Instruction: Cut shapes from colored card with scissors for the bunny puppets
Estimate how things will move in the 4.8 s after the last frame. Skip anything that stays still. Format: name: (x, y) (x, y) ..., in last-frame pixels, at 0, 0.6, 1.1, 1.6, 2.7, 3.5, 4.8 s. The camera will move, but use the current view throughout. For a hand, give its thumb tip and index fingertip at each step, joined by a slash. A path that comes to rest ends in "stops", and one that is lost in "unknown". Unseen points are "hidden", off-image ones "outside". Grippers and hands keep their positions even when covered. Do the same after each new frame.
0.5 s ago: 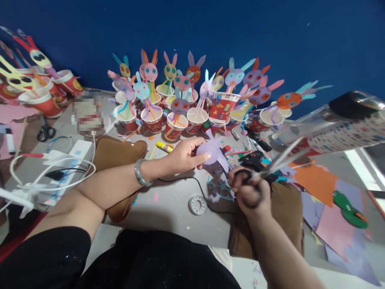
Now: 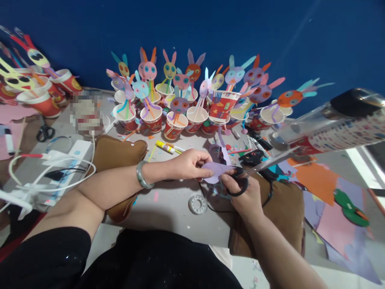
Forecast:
black-handled scissors: (248, 173) (248, 170) (251, 179) (230, 176) (224, 177) stops
purple card oval: (212, 172) (209, 165) (214, 170) (212, 151) (213, 160) (213, 158) (212, 157)
left hand: (217, 177)/(209, 171) (214, 168)/(209, 164) (216, 176)/(208, 172) (219, 155)/(207, 157) (218, 164)/(209, 164) stops
right hand: (219, 172)/(221, 177) (229, 170)/(222, 176) (218, 172)/(221, 182) (218, 188)/(218, 185) (215, 190)/(217, 188) stops

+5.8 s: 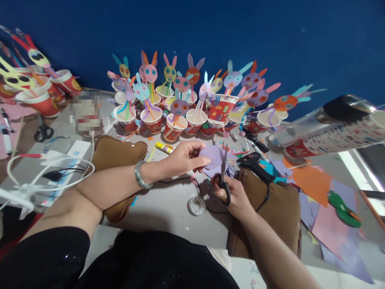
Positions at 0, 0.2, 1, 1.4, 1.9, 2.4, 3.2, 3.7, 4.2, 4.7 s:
purple card oval: (211, 157) (210, 156) (209, 154) (209, 153) (208, 153) (207, 151) (206, 156) (205, 157) (203, 159) (203, 162)
left hand: (214, 161)/(205, 161) (213, 161)/(205, 161) (212, 158)/(203, 157) (215, 158)/(203, 156) (213, 156)/(201, 155) (209, 154)/(201, 152) (206, 160)/(202, 157) (203, 161)/(202, 159) (202, 161)/(203, 162) (201, 165)/(201, 166)
right hand: (216, 191)/(220, 192) (216, 190)/(219, 192) (213, 189)/(219, 191) (214, 189)/(219, 191) (210, 187)/(218, 192) (209, 185)/(218, 192) (209, 188)/(218, 192) (208, 190)/(217, 192) (211, 193)/(216, 193) (212, 192)/(217, 193)

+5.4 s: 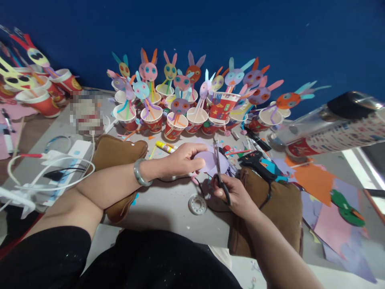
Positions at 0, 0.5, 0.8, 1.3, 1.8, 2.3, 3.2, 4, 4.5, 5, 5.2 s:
black-handled scissors: (219, 177) (219, 177) (222, 177) outside (284, 195) (272, 209) stops
purple card oval: (204, 161) (204, 160) (205, 159) (213, 168) (189, 204) (167, 240) (161, 183) stops
purple card sheet: (221, 163) (220, 164) (218, 164) (216, 168) (213, 168) (207, 164) (207, 164) (207, 164) (207, 164) (202, 161) (227, 153)
left hand: (202, 163)/(205, 165) (202, 162)/(203, 163) (201, 161)/(203, 163) (202, 160)/(200, 160) (193, 170)/(186, 171) (180, 204)/(173, 201) (128, 175)/(134, 163) (172, 202)/(169, 180) stops
right hand: (211, 189)/(218, 192) (212, 190)/(219, 193) (211, 188)/(218, 192) outside (279, 201)/(286, 194) (199, 206)/(201, 187) (172, 167)/(172, 166) unknown

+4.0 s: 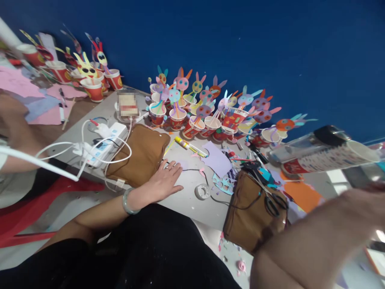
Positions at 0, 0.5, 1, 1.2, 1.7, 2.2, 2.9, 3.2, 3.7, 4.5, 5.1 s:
purple card sheet: (217, 160) (217, 160) (215, 154) (238, 147) (219, 161) stops
yellow glue stick: (182, 142) (182, 142) (182, 142) (182, 142) (182, 142) (183, 141) (202, 154) (201, 156) (195, 165) (194, 157) (196, 155)
thin yellow paper strip: (168, 149) (168, 149) (168, 149) (168, 149) (168, 149) (168, 149) (184, 156) (181, 156) (176, 150) hidden hidden
left hand: (183, 185)/(182, 169) (183, 183)/(183, 169) (182, 183)/(183, 169) (182, 184)/(183, 169) (183, 183)/(184, 167) (183, 183)/(183, 170) (181, 175)/(179, 165) (174, 166)/(171, 165) (158, 154)/(165, 145) (192, 164)/(190, 155) (199, 152)/(194, 149)

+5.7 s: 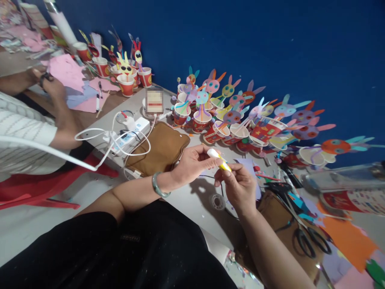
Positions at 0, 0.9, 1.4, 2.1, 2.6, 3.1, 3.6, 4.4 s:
yellow glue stick: (220, 161) (243, 150) (218, 160) (237, 177) (220, 161) (216, 163) (237, 149) (241, 167)
left hand: (226, 161)/(218, 156) (205, 174)/(200, 179) (209, 190)/(202, 172) (206, 160)/(204, 163) (207, 155)/(205, 158) (206, 153)/(207, 158) (208, 162)/(211, 164) (203, 155)/(208, 162)
right hand: (224, 170)/(224, 169) (245, 156)/(238, 160) (221, 164)/(220, 165) (239, 180)/(237, 184) (226, 166)/(219, 167) (223, 167)/(218, 171) (242, 151)/(239, 158) (231, 159)/(224, 158)

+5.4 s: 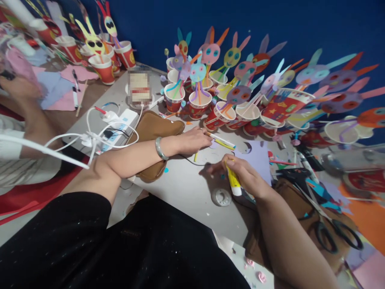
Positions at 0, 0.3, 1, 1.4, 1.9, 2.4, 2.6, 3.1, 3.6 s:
purple card oval: (214, 148) (214, 148) (219, 152) (220, 154) (220, 154) (220, 154) (219, 156) stops
yellow glue stick: (233, 180) (226, 181) (245, 150) (247, 156) (240, 157) (239, 148) (231, 148) (226, 149) (225, 148)
left hand: (204, 144)/(206, 150) (203, 144)/(206, 150) (208, 157)/(214, 159) (207, 157)/(209, 158) (207, 156)/(206, 158) (208, 157)/(209, 158) (208, 158)/(210, 159) (207, 159)/(209, 160) (205, 160)/(207, 163)
right hand: (223, 158)/(217, 169) (219, 163)/(214, 170) (255, 140)/(250, 145) (261, 138)/(249, 151) (248, 140)/(241, 151) (239, 143)/(238, 146) (229, 146)/(229, 145) (221, 150)/(222, 148) (222, 149)/(221, 147)

